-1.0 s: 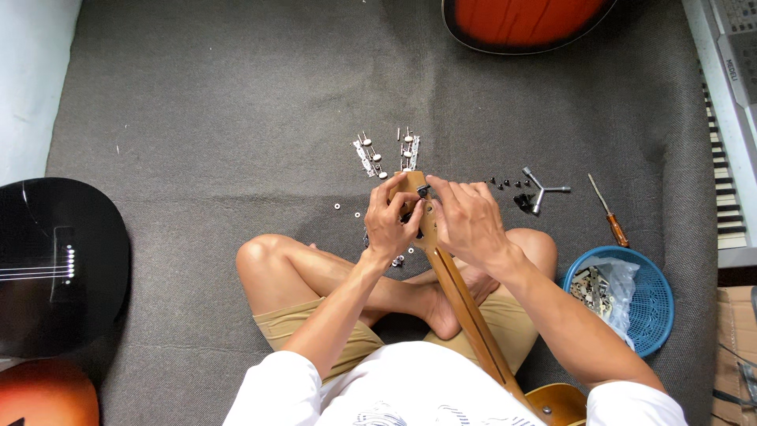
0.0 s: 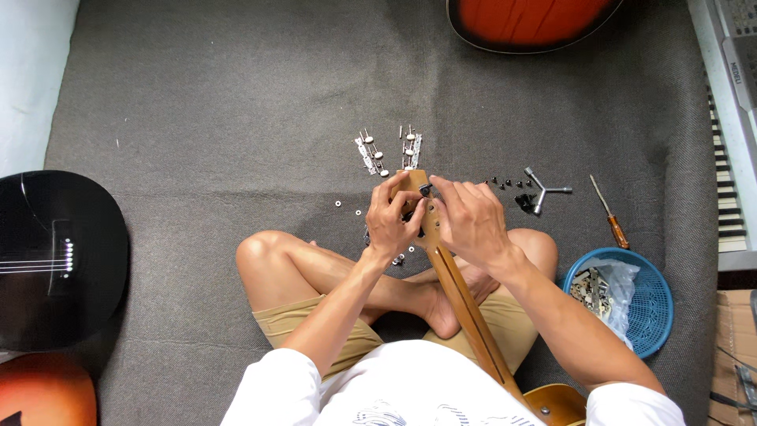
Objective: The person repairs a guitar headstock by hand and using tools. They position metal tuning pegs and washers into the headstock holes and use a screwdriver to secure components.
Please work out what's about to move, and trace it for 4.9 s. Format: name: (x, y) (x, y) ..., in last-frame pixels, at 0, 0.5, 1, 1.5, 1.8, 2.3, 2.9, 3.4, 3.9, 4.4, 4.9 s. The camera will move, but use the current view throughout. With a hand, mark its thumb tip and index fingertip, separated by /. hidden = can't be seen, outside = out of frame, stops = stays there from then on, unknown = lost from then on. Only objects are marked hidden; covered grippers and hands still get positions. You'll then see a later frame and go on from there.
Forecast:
small red-handled screwdriver: hidden hidden (455, 181) (468, 225) (450, 239) (451, 244) (455, 212) (503, 191) (509, 176) (441, 201) (460, 199)
left hand: (422, 201)/(418, 199) (420, 200)/(417, 200) (422, 199)/(417, 199) (434, 216)/(430, 214) (425, 240)/(422, 238) (436, 244)/(435, 243) (443, 253)/(448, 242) (423, 254)/(429, 248) (395, 223)/(396, 211) (417, 202)/(397, 178) (429, 194)/(423, 185)
right hand: (437, 200)/(430, 181) (435, 204)/(427, 196) (480, 182)/(466, 181) (449, 221)/(440, 212) (427, 243)/(425, 235) (435, 250)/(430, 248) (452, 220)/(450, 223) (503, 200)/(504, 203) (518, 187)/(518, 180) (444, 201)/(443, 201) (478, 204)/(469, 198)

